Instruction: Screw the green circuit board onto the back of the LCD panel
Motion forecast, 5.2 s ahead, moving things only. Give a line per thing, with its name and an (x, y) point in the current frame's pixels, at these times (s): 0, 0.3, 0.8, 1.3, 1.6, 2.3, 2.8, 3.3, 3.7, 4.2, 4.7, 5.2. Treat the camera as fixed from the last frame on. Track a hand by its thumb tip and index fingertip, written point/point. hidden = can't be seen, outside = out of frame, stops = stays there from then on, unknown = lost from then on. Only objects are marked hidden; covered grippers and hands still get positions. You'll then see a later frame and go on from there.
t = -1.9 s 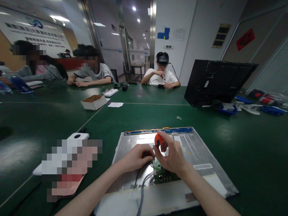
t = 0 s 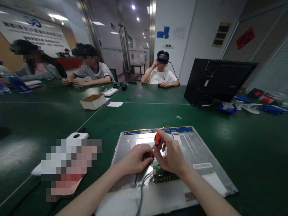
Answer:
right hand: (156, 148)/(156, 130) (156, 147)/(157, 131) (157, 147)/(157, 130) (155, 148)/(156, 131) (156, 147)/(157, 131) (156, 148)/(155, 132) (153, 142)/(152, 137) (158, 148)/(158, 144) (156, 144)/(158, 141) (163, 144)/(160, 142) (158, 144)/(157, 141) (160, 145)/(157, 144)

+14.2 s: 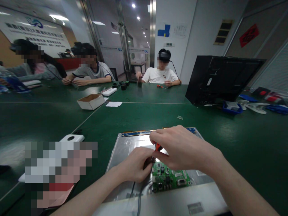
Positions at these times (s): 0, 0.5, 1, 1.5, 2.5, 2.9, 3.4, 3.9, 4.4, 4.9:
right hand: (157, 153)/(158, 149) (155, 150)/(155, 146) (152, 149)/(157, 148) (157, 150)/(154, 147) (157, 150)/(154, 145) (153, 151)/(155, 148) (157, 153)/(154, 150) (156, 149)/(156, 148) (152, 151)/(156, 148) (157, 151)/(153, 147)

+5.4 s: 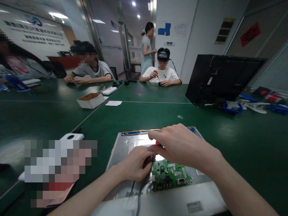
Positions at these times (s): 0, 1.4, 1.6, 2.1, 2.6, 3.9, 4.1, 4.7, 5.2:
right hand: (150, 147)/(155, 144) (152, 151)/(156, 146) (152, 149)/(157, 146) (151, 151)/(156, 146) (155, 148)/(155, 145) (152, 149)/(158, 147) (157, 151)/(154, 147) (153, 150)/(156, 147) (153, 151)/(154, 146)

